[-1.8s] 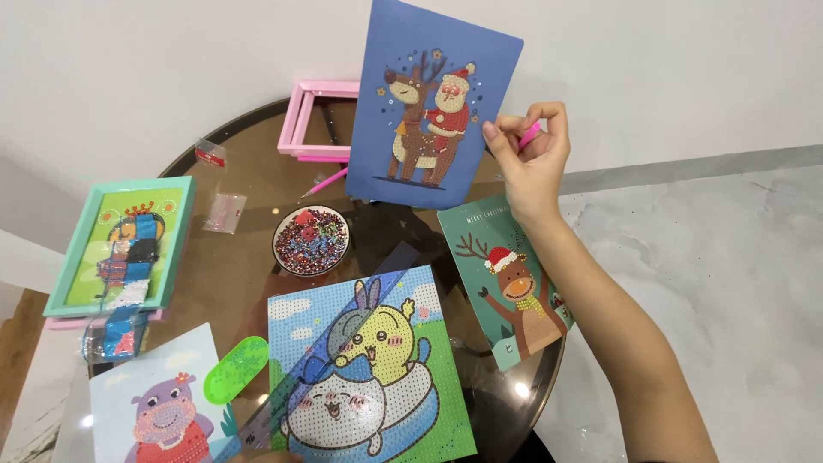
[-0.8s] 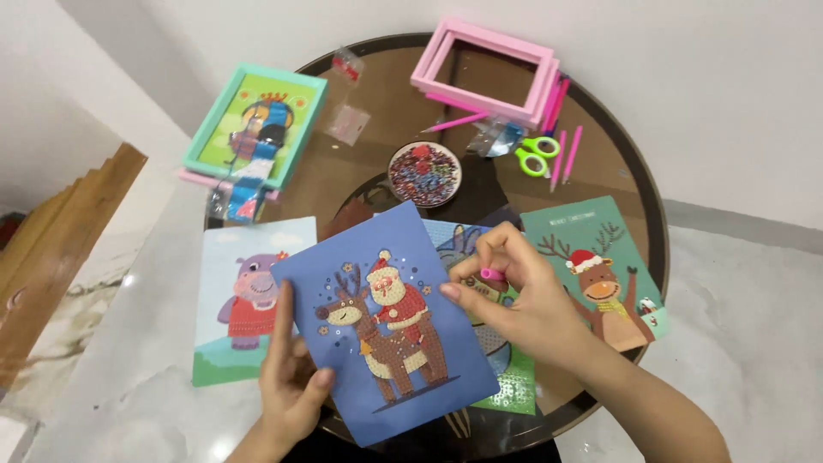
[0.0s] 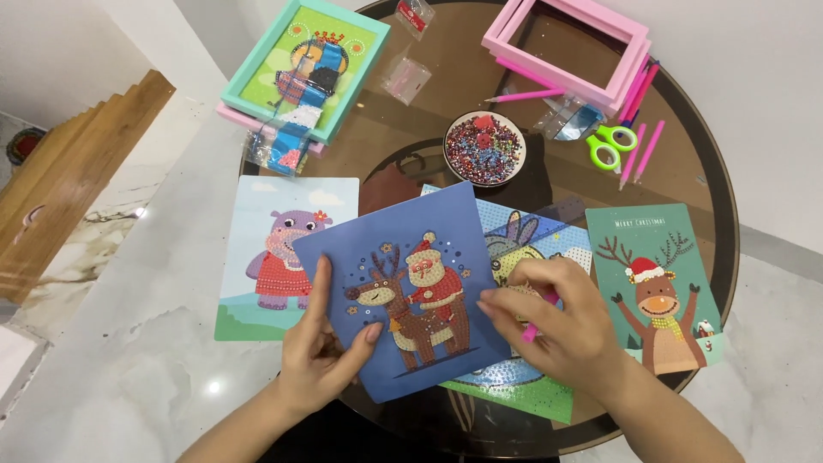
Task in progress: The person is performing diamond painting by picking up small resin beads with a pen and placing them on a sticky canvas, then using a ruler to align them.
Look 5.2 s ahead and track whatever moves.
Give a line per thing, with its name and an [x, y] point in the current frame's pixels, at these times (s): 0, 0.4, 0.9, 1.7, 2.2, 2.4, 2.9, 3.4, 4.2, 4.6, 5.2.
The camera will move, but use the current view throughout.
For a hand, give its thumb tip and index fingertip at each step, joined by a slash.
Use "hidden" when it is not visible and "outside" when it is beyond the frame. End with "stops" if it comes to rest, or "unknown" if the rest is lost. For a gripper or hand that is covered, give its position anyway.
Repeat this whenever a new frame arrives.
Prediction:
blue Santa and reindeer canvas: [408, 296] [410, 296] [415, 298] [415, 299] [415, 299] [416, 298] [417, 298] [417, 297] [314, 253] [300, 256] [345, 251]
pink diamond painting pen: [539, 318] [521, 296] [515, 301] [516, 303] [516, 304] [516, 303] [516, 302] [509, 298] [772, 279] [771, 275] [695, 260]
left hand: [372, 333]/[321, 264] [377, 337]/[324, 269] [381, 341]/[329, 275] [383, 344]/[331, 274] [383, 343]/[332, 275] [383, 342]/[330, 275] [384, 341]/[331, 274] [385, 343]/[332, 275] [283, 296]/[249, 266] [283, 299]/[238, 259] [335, 317]/[279, 250]
right hand: [488, 301]/[489, 294] [471, 316]/[486, 232] [463, 332]/[482, 239] [467, 335]/[480, 245] [466, 336]/[480, 247] [466, 336]/[480, 247] [468, 333]/[476, 246] [460, 345]/[477, 245] [800, 263]/[757, 250] [816, 272]/[756, 247] [685, 244]/[642, 238]

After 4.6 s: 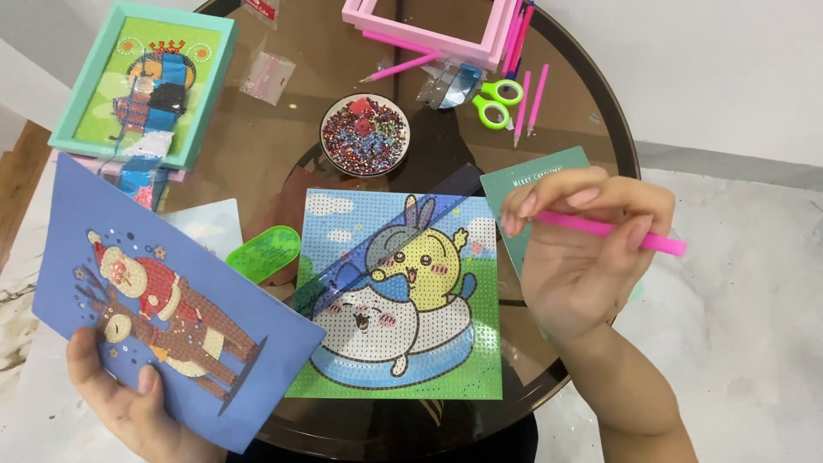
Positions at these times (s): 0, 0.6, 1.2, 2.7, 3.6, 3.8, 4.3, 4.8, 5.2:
blue Santa and reindeer canvas: [165, 309] [209, 292] [343, 368] [361, 374] [362, 373] [360, 370] [349, 374] [343, 373] [341, 372]
pink diamond painting pen: [604, 230] [535, 228] [483, 232] [471, 247] [466, 249] [462, 248] stops
left hand: [149, 364]/[81, 335] [213, 368]/[117, 316] [302, 395]/[271, 320] [318, 413]/[316, 332] [317, 417]/[314, 334] [316, 412]/[310, 327] [308, 405]/[297, 318] [303, 401]/[292, 312] [299, 397]/[291, 309]
right hand: [641, 220]/[588, 202] [519, 215]/[485, 215] [437, 234]/[433, 237] [444, 242]/[436, 254] [437, 243]/[433, 260] [434, 243]/[431, 260] [433, 242]/[426, 259] stops

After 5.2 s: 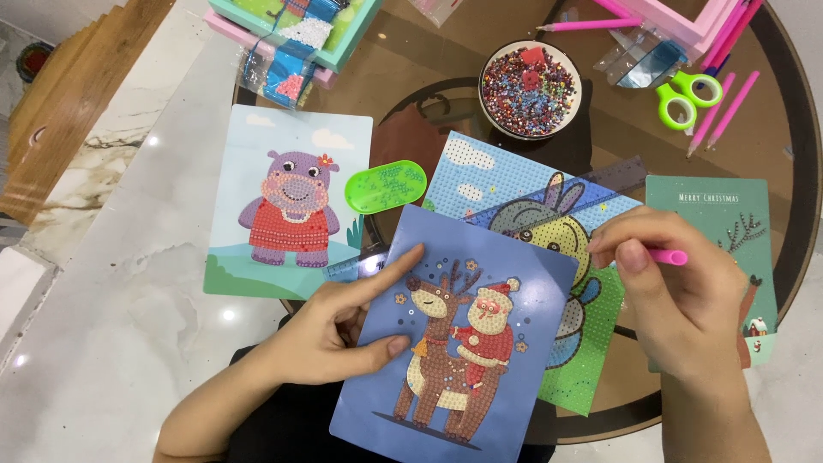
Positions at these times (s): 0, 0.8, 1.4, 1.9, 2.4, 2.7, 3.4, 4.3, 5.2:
blue Santa and reindeer canvas: [454, 334] [443, 328] [439, 325] [452, 303] stops
pink diamond painting pen: [661, 256] [647, 252] [638, 253] [527, 410] [515, 392] [534, 394] [526, 385] stops
left hand: [403, 343]/[419, 252] [396, 322]/[403, 228] [390, 310]/[397, 220] [400, 317]/[395, 221] stops
right hand: [626, 238]/[594, 252] [603, 245]/[583, 242] [580, 251]/[571, 239] [480, 367]/[479, 361] [479, 349]/[470, 348] [492, 345]/[483, 343] [489, 342]/[480, 340] [485, 338]/[475, 338] [482, 338]/[476, 339]

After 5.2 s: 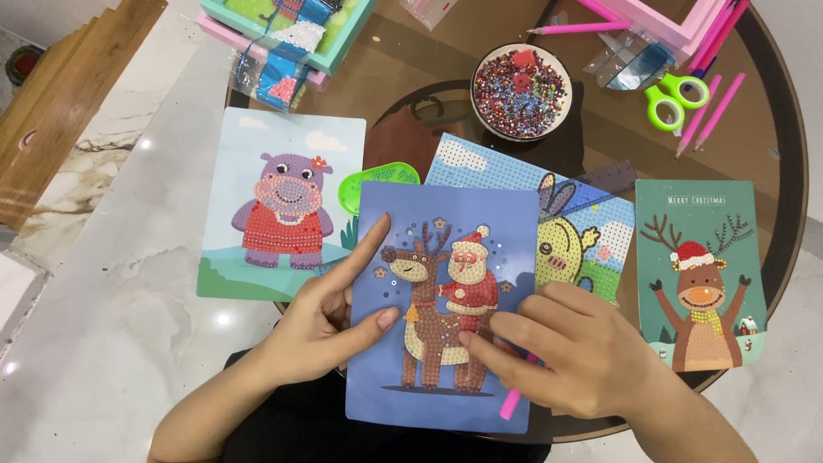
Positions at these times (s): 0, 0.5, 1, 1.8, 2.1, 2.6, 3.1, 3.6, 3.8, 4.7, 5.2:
blue Santa and reindeer canvas: [442, 305] [445, 303] [457, 298] [458, 294] [456, 294] [454, 298] [455, 299] [456, 298] [456, 297] [406, 259] [400, 258]
pink diamond painting pen: [519, 386] [528, 386] [633, 342] [609, 319] [614, 330] [619, 347] [619, 349] [619, 348] [619, 348] [806, 279] [677, 73]
left hand: [392, 314]/[387, 219] [391, 317]/[384, 220] [397, 334]/[389, 240] [389, 334]/[361, 236] [393, 331]/[320, 220] [397, 331]/[399, 264] [396, 333]/[403, 289] [398, 331]/[405, 294] [399, 332]/[406, 290] [367, 286]/[349, 222] [362, 286]/[345, 219]
right hand: [477, 339]/[471, 340] [492, 340]/[473, 336] [593, 309]/[579, 273] [545, 281]/[580, 255] [547, 285]/[578, 268] [551, 291]/[584, 287] [551, 293]/[584, 289] [552, 293]/[578, 287] [552, 293]/[581, 287] outside/[759, 228] [686, 51]/[649, 70]

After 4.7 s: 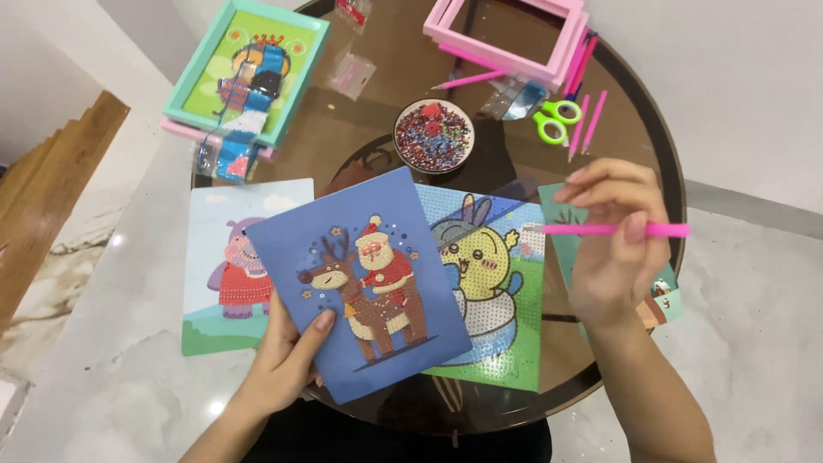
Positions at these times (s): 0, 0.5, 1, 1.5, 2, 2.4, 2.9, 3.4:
pink diamond painting pen: [610, 230] [501, 112] [508, 103] [496, 112] stops
right hand: [636, 211]/[580, 203] [497, 99]/[487, 112] [512, 95]/[500, 98] [483, 112]/[480, 122] stops

